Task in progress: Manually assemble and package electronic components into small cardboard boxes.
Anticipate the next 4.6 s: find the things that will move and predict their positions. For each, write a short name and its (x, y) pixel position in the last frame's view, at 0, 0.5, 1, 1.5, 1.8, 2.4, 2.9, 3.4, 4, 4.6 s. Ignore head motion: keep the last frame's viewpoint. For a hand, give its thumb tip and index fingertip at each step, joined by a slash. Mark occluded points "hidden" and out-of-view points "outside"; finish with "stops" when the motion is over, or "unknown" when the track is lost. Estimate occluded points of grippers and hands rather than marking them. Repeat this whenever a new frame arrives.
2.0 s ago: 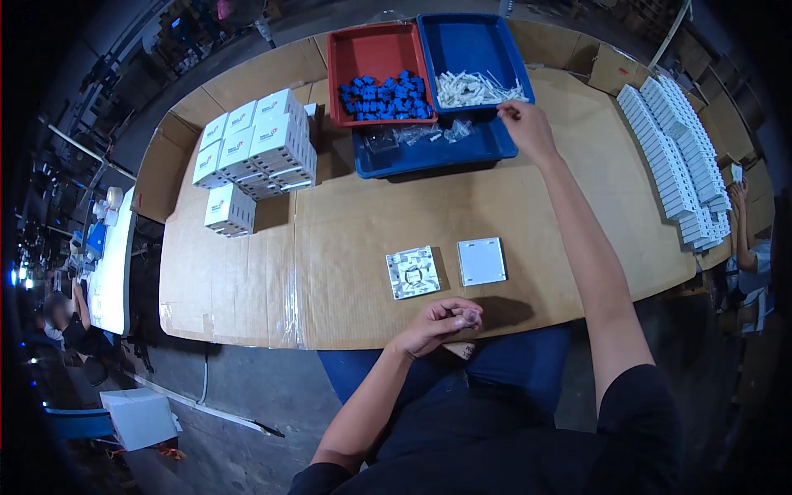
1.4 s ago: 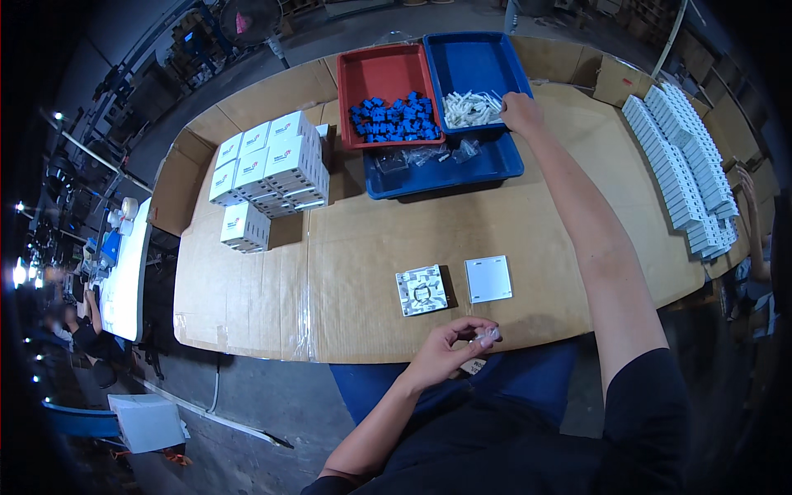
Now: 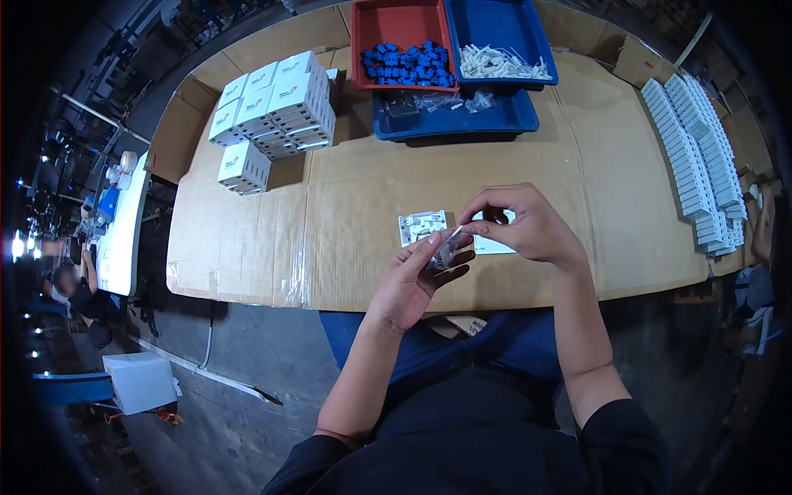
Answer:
small clear plastic bag of parts: (444, 252) (443, 258) (445, 250) (451, 248) (448, 245) (452, 250) (453, 252) (457, 254) (453, 257) (464, 251)
left hand: (431, 234)/(455, 232) (432, 242)/(453, 240) (441, 247)/(458, 242) (449, 250)/(458, 247) (448, 250)/(453, 250) (442, 245)/(444, 241) (443, 246)/(444, 244) (451, 249)/(452, 244) (445, 250)/(448, 251) (437, 249)/(446, 246)
right hand: (470, 230)/(467, 221) (458, 248)/(453, 243) (461, 247)/(458, 243) (468, 254)/(464, 245) (466, 248)/(466, 242) (459, 250)/(457, 239) (460, 245)/(457, 240) (464, 245)/(463, 243) (464, 245)/(462, 247) (480, 254)/(473, 238)

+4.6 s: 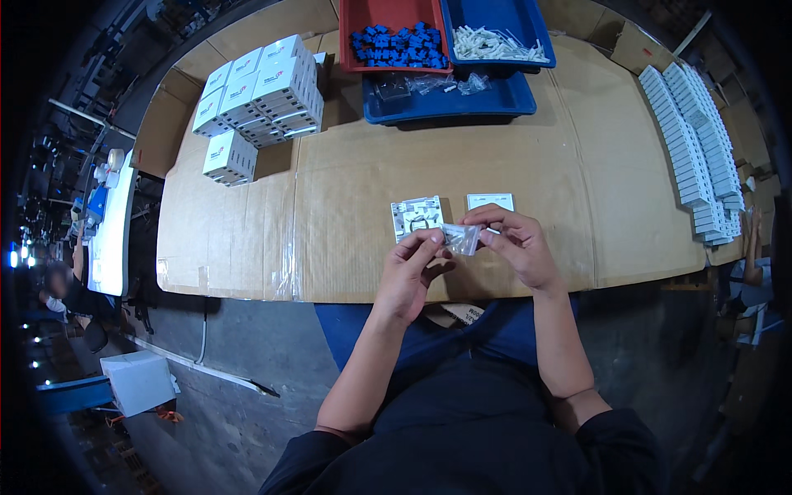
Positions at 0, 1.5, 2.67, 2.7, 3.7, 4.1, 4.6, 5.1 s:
small clear plastic bag of parts: (462, 239) (432, 233) (418, 225) (419, 225) (427, 215) stops
small blue connector: hidden hidden hidden hidden hidden hidden (392, 17) (460, 96)
left hand: (434, 236)/(443, 233) (424, 240)/(421, 227) (404, 230)/(406, 222) (404, 231)/(406, 222) (439, 249)/(420, 203) (443, 248)/(419, 195) (444, 249)/(418, 199) (441, 244)/(415, 187)
right hand: (478, 241)/(471, 225) (447, 235)/(444, 225) (433, 240)/(435, 234) (433, 240)/(435, 235) (446, 79)/(446, 75) (398, 28)/(390, 22) (396, 15)/(397, 16) (479, 97)/(474, 97)

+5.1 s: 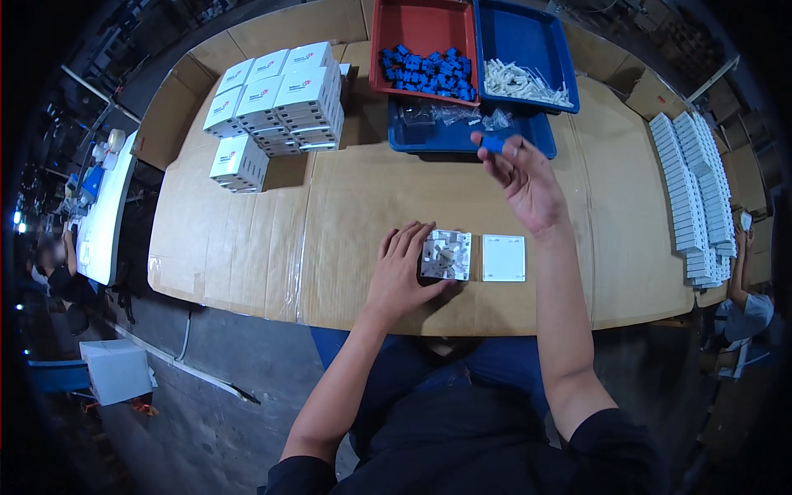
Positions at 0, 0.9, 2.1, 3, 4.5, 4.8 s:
small clear plastic bag of parts: (447, 255) (447, 255) (438, 252) (443, 254) (461, 294) (464, 294)
white plastic box base: (447, 255) (447, 255) (438, 251) (442, 252) (461, 295) (465, 295)
white square lid with logo: (504, 257) (504, 257) (506, 264) (514, 232) (464, 267) (465, 275)
small blue connector: (493, 144) (427, 238) (428, 230) (431, 228) (480, 305) (485, 306)
left hand: (449, 282)/(430, 224) (446, 281)/(422, 222) (449, 277)/(416, 231) (451, 278)/(414, 235) (424, 270)/(466, 263) (425, 270)/(472, 265)
right hand: (512, 148)/(506, 147) (436, 249)/(434, 233) (518, 291)/(519, 266) (503, 242)/(528, 213) (478, 275)/(452, 256) (474, 281)/(449, 267)

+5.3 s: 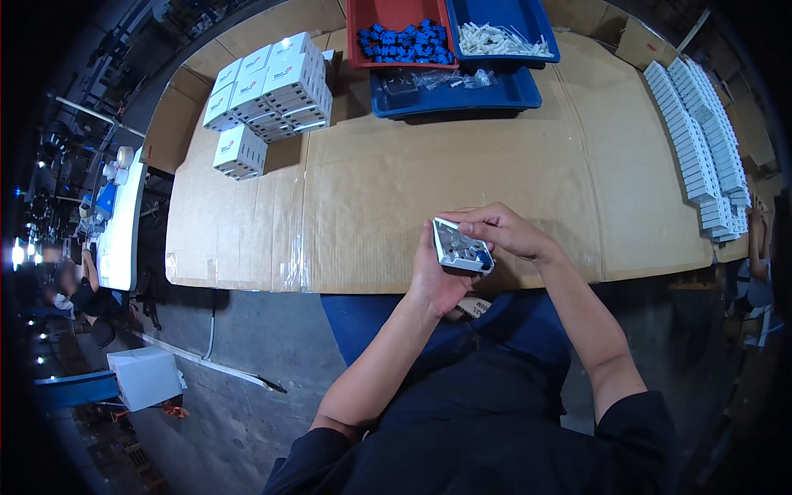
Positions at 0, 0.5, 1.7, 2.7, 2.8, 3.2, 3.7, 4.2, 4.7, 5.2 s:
white plastic box base: (462, 246) (463, 247) (458, 261) (468, 251) (475, 254) (469, 255) (436, 232) (465, 240) (466, 257) (467, 258)
white square lid with logo: (459, 226) (459, 227) (463, 248) (479, 256) (484, 260) (473, 262) (447, 240) (467, 251) (467, 268) (468, 267)
left hand: (428, 222)/(471, 218) (432, 222)/(472, 221) (428, 223)/(468, 230) (480, 274)/(474, 221) (484, 278)/(482, 219) (473, 280)/(486, 220) (428, 242)/(408, 199) (462, 262)/(453, 222) (459, 279)/(458, 245) (461, 278)/(462, 244)
right hand: (460, 229)/(443, 226) (456, 228)/(442, 227) (466, 271)/(452, 225) (474, 276)/(479, 213) (478, 280)/(474, 226) (490, 255)/(483, 232) (463, 256)/(466, 219) (470, 260)/(471, 227) (476, 276)/(475, 243) (476, 273)/(477, 243)

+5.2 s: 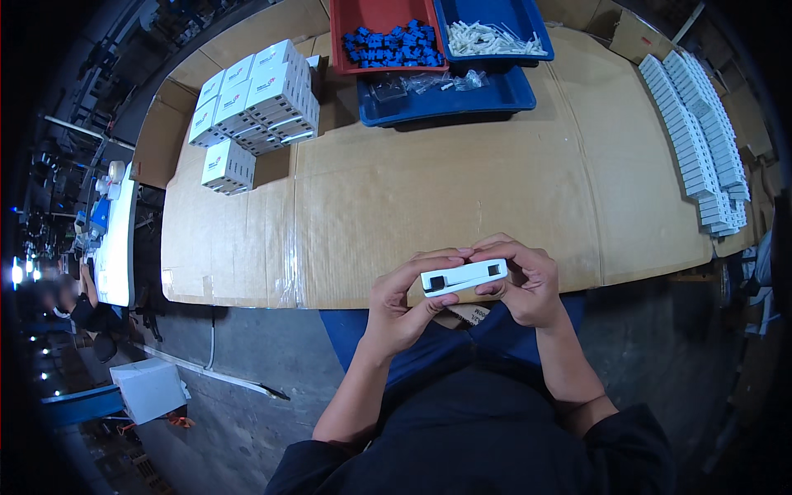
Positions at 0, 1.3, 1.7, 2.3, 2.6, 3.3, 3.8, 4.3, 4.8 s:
white plastic box base: (464, 276) (476, 269) (444, 225) (584, 197) (696, 188) (706, 117) (699, 112) hidden hidden
white square lid with logo: (465, 286) (480, 274) (440, 216) (579, 192) (694, 183) (706, 114) (698, 109) hidden hidden
left hand: (458, 297)/(458, 262) (426, 246)/(472, 258) (445, 248)/(430, 226) (460, 267)/(455, 241) (460, 272)/(456, 246) (463, 275)/(456, 246) (458, 282)/(455, 256) (481, 269)/(472, 248) (375, 234)/(369, 222)
right hand: (474, 291)/(473, 261) (499, 265)/(488, 234) (470, 256)/(492, 198) (569, 218)/(600, 179) (678, 188)/(709, 192) (694, 107)/(717, 121) (683, 113)/(696, 111) (596, 200)/(597, 187) (437, 113)/(435, 105)

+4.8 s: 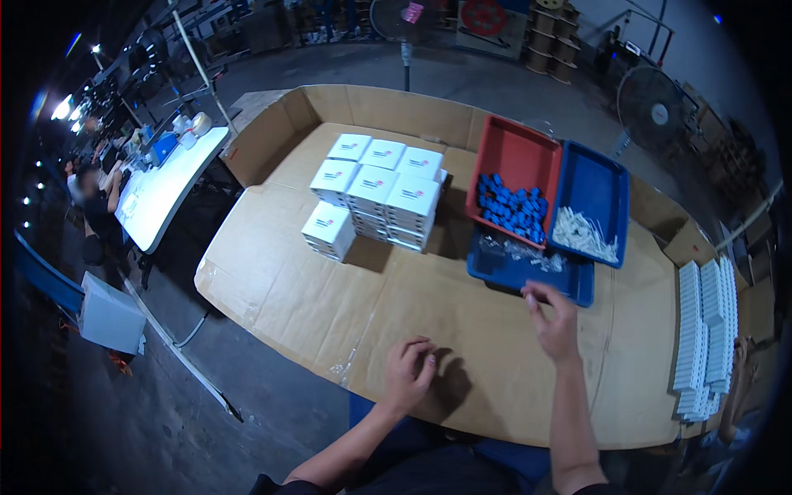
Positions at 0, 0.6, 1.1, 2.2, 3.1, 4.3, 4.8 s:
closed white box with logo: hidden hidden hidden (510, 221) (506, 384) (493, 386) (488, 387)
left hand: (435, 360)/(434, 349) (395, 348)/(382, 331) (400, 351)/(386, 336) (389, 343)/(380, 327) (501, 375)/(512, 384) (493, 373)/(502, 377) (487, 373)/(497, 377)
right hand: (529, 298)/(530, 290) (398, 140)/(397, 136) (381, 173)/(375, 169) (529, 213)/(531, 192) (500, 406)/(521, 368) (495, 404)/(503, 372) (492, 404)/(498, 372)

